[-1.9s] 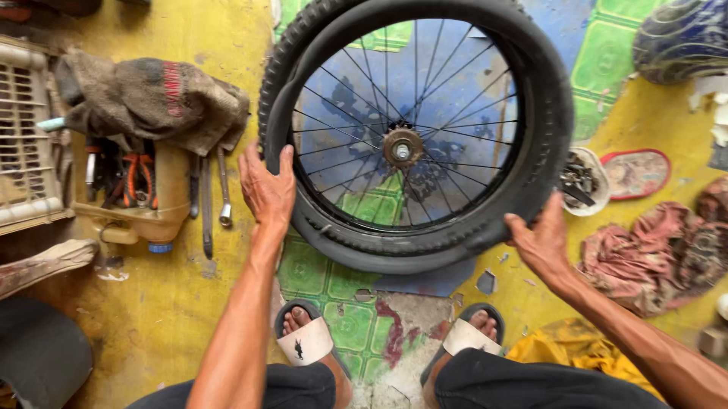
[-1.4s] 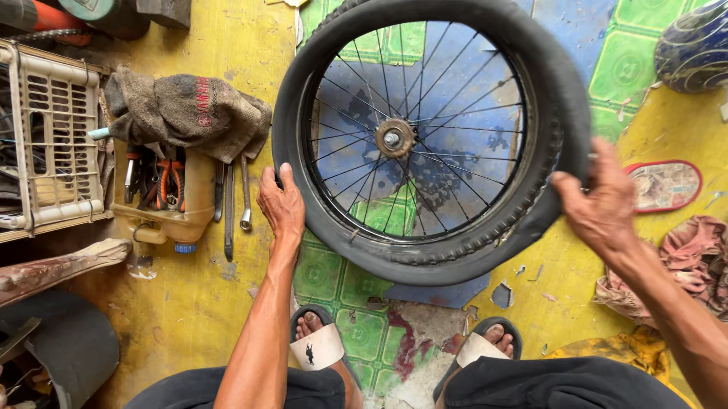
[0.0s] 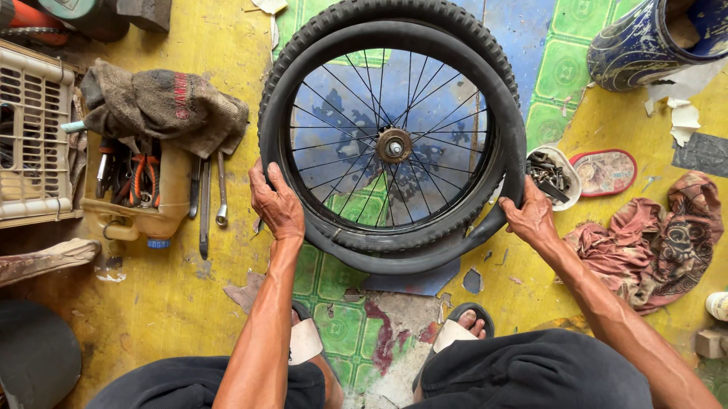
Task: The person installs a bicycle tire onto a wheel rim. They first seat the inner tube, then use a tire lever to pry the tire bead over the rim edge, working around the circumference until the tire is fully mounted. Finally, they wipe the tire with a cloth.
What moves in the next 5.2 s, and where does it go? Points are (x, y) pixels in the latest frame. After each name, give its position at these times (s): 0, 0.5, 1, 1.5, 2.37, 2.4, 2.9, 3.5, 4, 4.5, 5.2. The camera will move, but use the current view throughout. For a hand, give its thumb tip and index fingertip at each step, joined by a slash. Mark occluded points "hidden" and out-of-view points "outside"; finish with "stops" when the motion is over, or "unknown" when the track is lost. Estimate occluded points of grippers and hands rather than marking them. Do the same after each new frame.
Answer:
spoked bicycle wheel with knobby tire: (394, 141) (396, 141) (378, 135) (389, 146) (398, 155) (398, 155) (396, 156) (401, 156) (393, 157) (405, 162) (393, 170)
black rubber inner tube: (394, 148) (419, 134) (409, 137) (401, 156) (422, 145) (422, 145) (423, 137) (420, 140) (414, 145) (421, 156) (433, 159)
left hand: (271, 163)/(263, 155) (277, 190)/(283, 199) (334, 229)/(325, 237) (304, 212)/(295, 221) (314, 214)/(317, 224) (313, 213)/(316, 224) (393, 274)/(385, 252) (382, 267)/(386, 246) (384, 263)/(386, 254) (382, 272)/(388, 258) (385, 271)/(393, 265)
right hand: (504, 199)/(510, 177) (556, 144)/(556, 123) (481, 92)/(491, 35) (523, 167)/(522, 128) (428, 274)/(427, 247) (428, 277)/(426, 253) (437, 232)/(438, 230) (440, 237)/(438, 233) (429, 248)/(425, 241) (419, 273)/(411, 259) (426, 273)/(425, 264)

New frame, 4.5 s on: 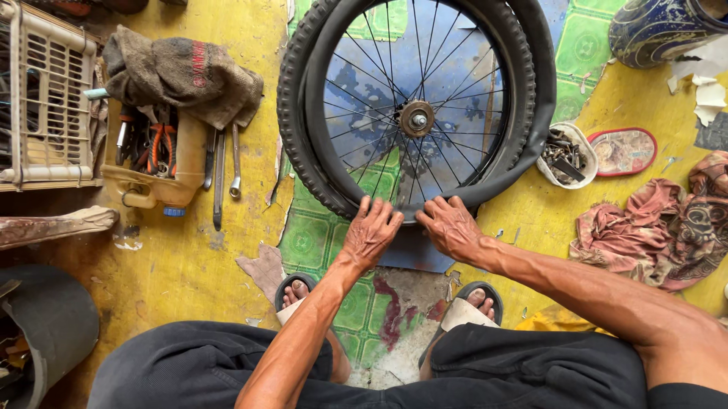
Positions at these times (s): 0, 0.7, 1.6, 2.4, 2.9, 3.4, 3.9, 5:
spoked bicycle wheel with knobby tire: (414, 116) (402, 124) (408, 127) (410, 125) (403, 128) (413, 125) stops
black rubber inner tube: (430, 100) (442, 105) (439, 106) (438, 113) (456, 109) (454, 110) (452, 113) (444, 127)
left hand: (388, 229)/(394, 215) (391, 229)/(400, 222) (393, 231)/(403, 217) (395, 247)/(404, 224) (386, 236)/(398, 214) (389, 239)/(399, 224) (388, 248)/(391, 219) (358, 234)/(361, 212)
right hand: (426, 231)/(418, 216) (433, 231)/(432, 222) (437, 236)/(426, 220) (483, 219)/(488, 214) (472, 181)/(457, 172) (446, 201)/(453, 190) (449, 204)/(444, 199) (430, 224)/(424, 202)

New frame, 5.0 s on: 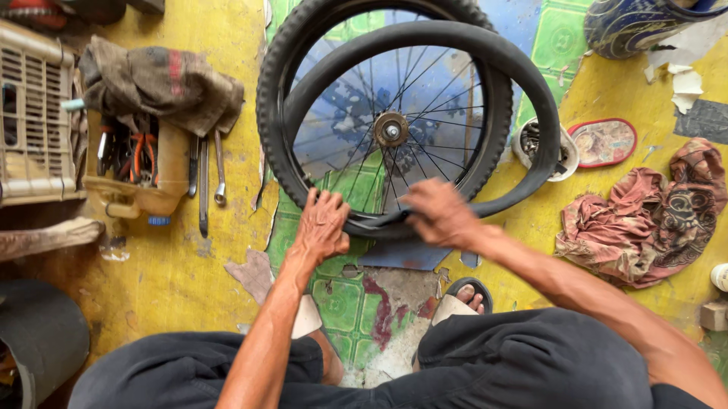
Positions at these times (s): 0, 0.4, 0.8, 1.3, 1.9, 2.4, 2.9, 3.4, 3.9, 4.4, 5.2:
black rubber inner tube: (421, 125) (418, 129) (417, 125) (412, 131) (408, 131) (407, 131) (403, 135) (408, 134) (408, 126) stops
left hand: (340, 236)/(343, 213) (384, 245)/(384, 222) (375, 241)/(381, 223) (354, 236)/(364, 223) (353, 233)/(363, 214) (355, 235)/(362, 222) (330, 244)/(340, 208) (348, 238)/(356, 218) (347, 233)/(355, 216) (347, 235)/(358, 222) (337, 236)/(342, 216)
right hand: (411, 222)/(404, 201) (443, 222)/(454, 214) (447, 196)/(433, 187) (421, 211)/(426, 206) (407, 209)/(409, 202) (403, 210)/(403, 205) (411, 240)/(418, 212) (424, 230)/(429, 219) (422, 210)/(406, 203) (402, 214)/(409, 212) (403, 234)/(399, 201)

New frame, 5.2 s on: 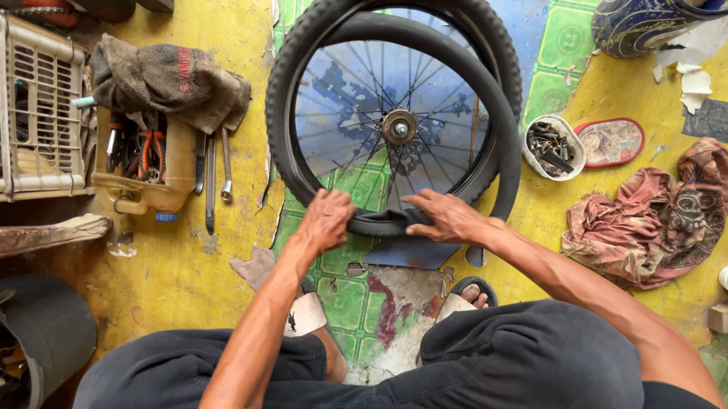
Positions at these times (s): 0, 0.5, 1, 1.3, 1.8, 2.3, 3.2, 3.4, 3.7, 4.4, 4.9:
spoked bicycle wheel with knobby tire: (398, 123) (395, 124) (382, 124) (386, 126) (399, 126) stops
black rubber inner tube: (419, 125) (422, 127) (420, 121) (422, 122) (432, 123) (447, 118) (442, 126) (443, 127) (451, 125) (453, 125) (459, 123)
left hand: (344, 234)/(350, 214) (364, 233)/(370, 216) (358, 233)/(367, 217) (359, 235)/(373, 218) (361, 240)/(356, 208) (373, 243)/(381, 221) (327, 233)/(342, 202) (347, 236)/(364, 217) (360, 235)/(367, 218) (356, 231)/(365, 218) (358, 235)/(370, 219)
right hand: (411, 232)/(408, 200) (426, 237)/(436, 228) (432, 205)/(421, 200) (430, 213)/(416, 208) (433, 234)/(442, 219) (444, 200)/(429, 188) (431, 248)/(433, 224) (430, 241)/(440, 230) (442, 206)/(431, 195) (421, 212)/(428, 204) (418, 210)/(424, 205)

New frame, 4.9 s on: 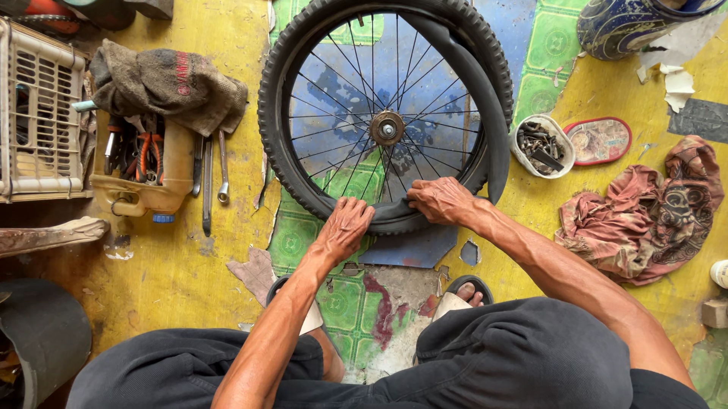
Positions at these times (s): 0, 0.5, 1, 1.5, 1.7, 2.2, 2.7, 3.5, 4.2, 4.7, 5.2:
spoked bicycle wheel with knobby tire: (387, 125) (382, 125) (386, 126) (382, 126) (382, 125) (380, 126) (379, 124) (384, 124) (379, 120) (373, 118) (388, 122)
black rubber inner tube: (450, 120) (450, 120) (454, 122) (453, 122) (458, 121) (464, 119) (457, 116) (461, 126) (471, 137) (467, 138) (466, 154)
left hand: (353, 232)/(366, 216) (348, 233)/(366, 214) (357, 239)/(368, 220) (390, 247)/(385, 218) (393, 242)/(398, 214) (385, 241)/(396, 217) (373, 237)/(383, 215) (355, 238)/(361, 208) (370, 233)/(376, 218) (364, 229)/(375, 213) (360, 237)/(374, 213)
right hand: (412, 205)/(418, 201) (402, 213)/(407, 207) (399, 215)/(404, 212) (453, 220)/(446, 199) (455, 217)/(453, 207) (450, 192)/(433, 184) (428, 202)/(411, 199) (422, 221)/(423, 200) (425, 201)/(420, 192) (411, 194)/(404, 187) (396, 212)/(395, 205)

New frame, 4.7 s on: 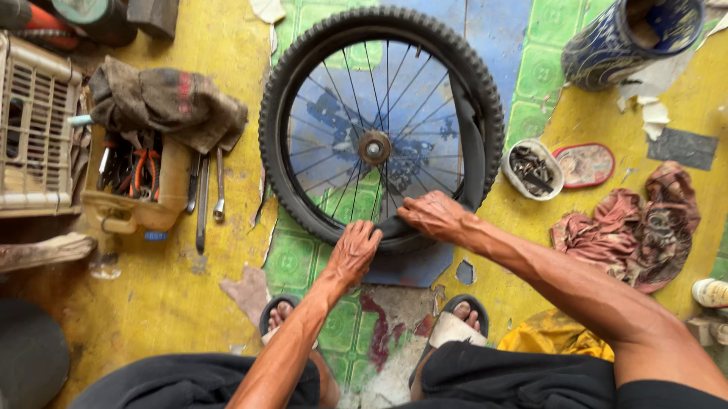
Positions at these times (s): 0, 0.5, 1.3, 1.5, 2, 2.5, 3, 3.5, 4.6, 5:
spoked bicycle wheel with knobby tire: (375, 143) (389, 147) (392, 143) (390, 144) (393, 143) (392, 144) (391, 145) (396, 143) stops
black rubber inner tube: (466, 165) (466, 180) (456, 205) (457, 198) (457, 198) (454, 202) (456, 201) (436, 224) (438, 221) (446, 214)
left hand: (365, 251)/(376, 236) (360, 259)/(374, 235) (346, 245)/(356, 232) (355, 248)/(363, 233) (350, 245)/(361, 230) (342, 252)/(358, 229) (348, 251)/(363, 234) (362, 253)/(369, 234) (368, 268)/(365, 234) (374, 256)/(382, 236)
right hand: (413, 218)/(406, 211) (397, 235)/(397, 229) (426, 234)/(430, 228) (425, 215)/(431, 209) (425, 223)/(416, 222) (410, 230)/(403, 230) (407, 238)/(397, 217) (443, 216)/(442, 212) (432, 246)/(442, 237) (445, 248)/(430, 229)

